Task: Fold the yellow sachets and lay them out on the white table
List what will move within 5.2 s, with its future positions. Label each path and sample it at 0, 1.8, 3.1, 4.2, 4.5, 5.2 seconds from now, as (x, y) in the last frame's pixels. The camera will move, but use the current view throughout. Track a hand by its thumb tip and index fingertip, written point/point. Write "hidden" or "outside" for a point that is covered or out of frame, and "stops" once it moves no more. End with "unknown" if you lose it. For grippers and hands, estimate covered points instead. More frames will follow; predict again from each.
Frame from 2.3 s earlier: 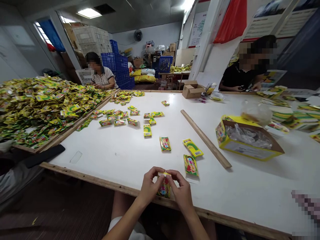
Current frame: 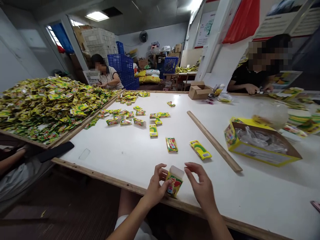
small yellow-green carton: (201, 150) (201, 150) (170, 183) (207, 187) hidden hidden
small yellow-green carton: (171, 145) (171, 145) (171, 145) (171, 145) (171, 145) (158, 165)
left hand: (171, 181)/(168, 167) (170, 178)/(171, 175) (170, 175)/(169, 173) (164, 173)/(165, 168) (168, 176)/(169, 174) (160, 167)/(154, 159)
right hand: (183, 171)/(183, 166) outside (175, 174)/(173, 174) (228, 189)/(228, 183) (260, 190)/(237, 180) (161, 175)/(166, 161)

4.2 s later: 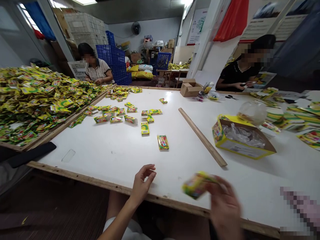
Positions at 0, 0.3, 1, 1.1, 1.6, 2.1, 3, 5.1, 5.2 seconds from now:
small yellow-green carton: (162, 142) (162, 142) (149, 164) (151, 168) (160, 180) (159, 182) (158, 183) hidden hidden
left hand: (155, 172)/(156, 167) (159, 175)/(160, 173) (151, 167)/(145, 158) (154, 170)/(148, 159) (161, 177)/(157, 164) (158, 173)/(159, 169) (158, 168)/(159, 169) (118, 108)/(112, 106) (121, 110)/(117, 107)
right hand: (217, 186)/(216, 180) (245, 185)/(224, 175) (152, 174)/(157, 160) (154, 178)/(159, 164) (165, 177)/(165, 168) (165, 173)/(163, 171) (163, 169)/(162, 169) (158, 111)/(160, 109) (157, 112)/(159, 109)

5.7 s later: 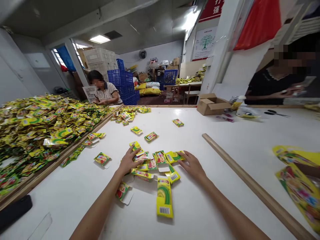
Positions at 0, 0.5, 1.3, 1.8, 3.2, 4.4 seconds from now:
small yellow-green carton: (164, 198) (164, 198) outside outside outside outside
small yellow-green carton: (172, 175) outside stops
small yellow-green carton: (143, 175) (148, 226) stops
small yellow-green carton: (175, 157) (203, 205) (209, 213) stops
small yellow-green carton: (161, 159) (174, 198) stops
small yellow-green carton: (123, 192) (107, 212) stops
small yellow-green carton: (135, 147) (139, 176) (139, 178) stops
small yellow-green carton: (142, 155) (145, 193) (144, 195) stops
left hand: (142, 160)/(140, 149) (140, 187)/(142, 175) outside outside outside outside
right hand: (179, 160)/(178, 153) (212, 213)/(209, 194) outside outside outside outside

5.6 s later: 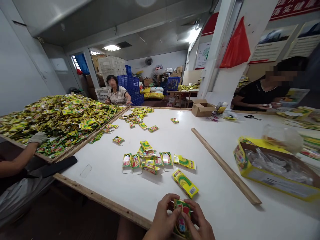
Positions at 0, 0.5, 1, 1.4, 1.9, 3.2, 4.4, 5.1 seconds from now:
small yellow-green carton: (185, 183) (185, 183) (194, 199) (188, 217) (187, 208) (181, 216) (180, 217) hidden
left hand: (180, 210)/(180, 198) (183, 207)/(187, 195) (195, 209)/(194, 191) (178, 209)/(183, 195) (181, 201)/(179, 188) (178, 200)/(175, 191) (180, 197)/(179, 200) (165, 186)/(166, 176)

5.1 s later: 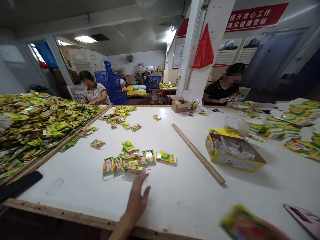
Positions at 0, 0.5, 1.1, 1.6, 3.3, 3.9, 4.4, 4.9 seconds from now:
small yellow-green carton: (134, 169) (155, 191) (161, 213) (161, 214) (162, 211) (163, 210) (174, 199) (183, 213)
left hand: (148, 185)/(149, 174) (153, 184)/(151, 176) (160, 197)/(160, 198) (160, 199)/(160, 197) (163, 202)/(162, 199) (164, 203)/(161, 194) (158, 201)/(167, 197) (180, 223)/(182, 197)

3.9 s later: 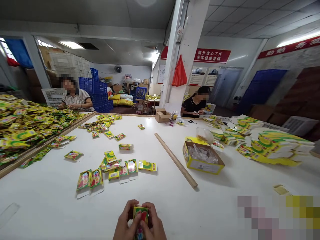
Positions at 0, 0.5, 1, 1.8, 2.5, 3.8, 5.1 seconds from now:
small yellow-green carton: (141, 221) (150, 205) (156, 217) (154, 219) (152, 224) (150, 231) (151, 229)
left hand: (142, 214)/(140, 205) (136, 211)/(144, 204) (153, 228)/(156, 201) (149, 210)/(148, 208) (145, 222)/(144, 218) (143, 228)/(141, 222) (142, 224)/(145, 221)
right hand: (143, 218)/(144, 206) (158, 216)/(164, 190) (160, 212)/(164, 197) (157, 213)/(161, 198) (153, 218)/(155, 200) (150, 222)/(151, 207) (150, 219)/(152, 207)

